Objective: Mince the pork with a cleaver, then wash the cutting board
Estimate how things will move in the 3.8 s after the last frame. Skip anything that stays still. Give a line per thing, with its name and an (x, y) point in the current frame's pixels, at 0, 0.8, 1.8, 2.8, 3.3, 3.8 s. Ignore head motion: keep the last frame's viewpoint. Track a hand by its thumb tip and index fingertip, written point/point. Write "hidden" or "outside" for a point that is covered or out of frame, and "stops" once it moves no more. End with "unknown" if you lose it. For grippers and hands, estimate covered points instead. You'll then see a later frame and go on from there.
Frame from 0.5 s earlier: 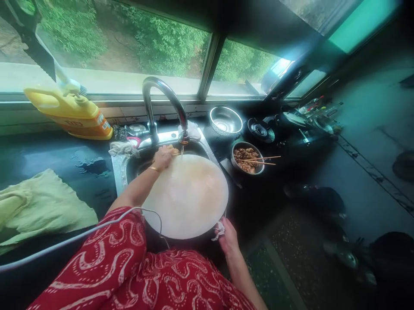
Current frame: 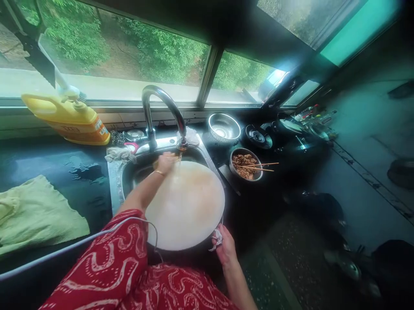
round white cutting board: (184, 205) (180, 199) (180, 193) (182, 200) (181, 197) (175, 189)
yellow-brown scrubbing sponge: (173, 168) (176, 186) (165, 154) (153, 161) (147, 165) (153, 177)
right hand: (219, 224)/(219, 228) (214, 220)/(215, 224) (214, 214)/(210, 216) (208, 216)/(208, 216) (208, 210)/(208, 210) (205, 185)/(206, 189)

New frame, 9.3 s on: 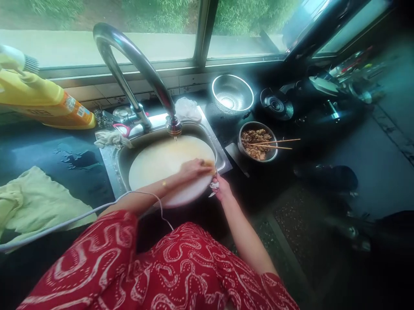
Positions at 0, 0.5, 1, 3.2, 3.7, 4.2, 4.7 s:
round white cutting board: (171, 171) (173, 171) (175, 178) (185, 195) (186, 193) (185, 191) (180, 183)
yellow-brown scrubbing sponge: (208, 165) (190, 154) (174, 144) (166, 141) (173, 139) (158, 143) (142, 164)
right hand: (215, 171)/(215, 178) (215, 171)/(215, 177) (215, 187)/(214, 195) (228, 211)/(229, 220) (228, 208)/(230, 218) (228, 204)/(229, 214) (219, 194)/(220, 203)

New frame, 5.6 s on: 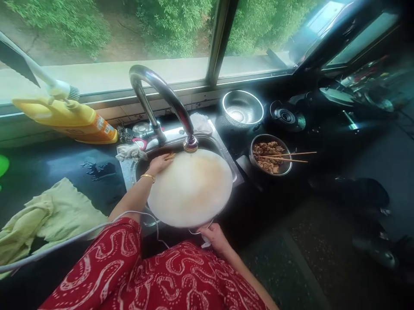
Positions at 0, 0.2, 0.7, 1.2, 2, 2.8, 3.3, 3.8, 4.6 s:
round white cutting board: (190, 188) (190, 186) (198, 197) (195, 195) (206, 211) (212, 198) (224, 186) (222, 184) (217, 187)
yellow-brown scrubbing sponge: (169, 157) (169, 155) (188, 150) (205, 157) (224, 179) (212, 160) (205, 149) (183, 162) (215, 193)
left hand: (172, 160)/(169, 155) (170, 158)/(168, 153) (189, 155)/(188, 150) (203, 163)/(206, 160) (217, 184)/(226, 177) (186, 163)/(184, 160) (206, 156)/(209, 150) (179, 174)/(184, 166) (208, 196)/(219, 191)
right hand: (199, 230)/(197, 234) (199, 228)/(197, 231) (222, 241)/(216, 234) (227, 221)/(223, 217) (241, 239)/(237, 233) (249, 226)/(238, 223) (245, 220)/(241, 218) (244, 217)/(240, 216) (246, 215)/(241, 214)

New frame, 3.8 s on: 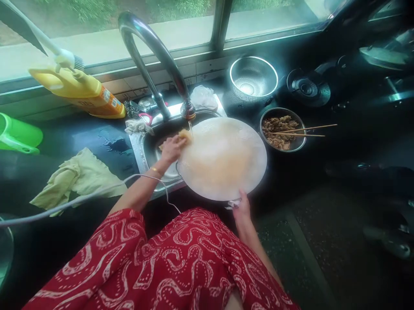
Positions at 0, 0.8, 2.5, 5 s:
round white cutting board: (222, 159) (217, 162) (198, 175) (194, 173)
yellow-brown scrubbing sponge: (185, 137) (214, 167) (174, 140) (175, 130)
left hand: (181, 148)/(187, 142) (207, 169)/(218, 165) (175, 149)/(177, 140) (185, 134)/(186, 130)
right hand: (240, 190)/(237, 189) (243, 188)/(239, 188) (220, 208)/(217, 203) (237, 188)/(236, 195)

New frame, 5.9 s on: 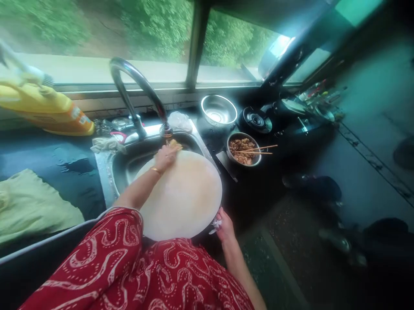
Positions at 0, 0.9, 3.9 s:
round white cutting board: (178, 195) (176, 194) (184, 183)
yellow-brown scrubbing sponge: (174, 146) (138, 163) (138, 163)
left hand: (176, 151)/(178, 149) (192, 162)/(196, 167) (148, 188)/(145, 196)
right hand: (220, 206)/(219, 215) (218, 205)/(218, 214) (208, 211)/(207, 220)

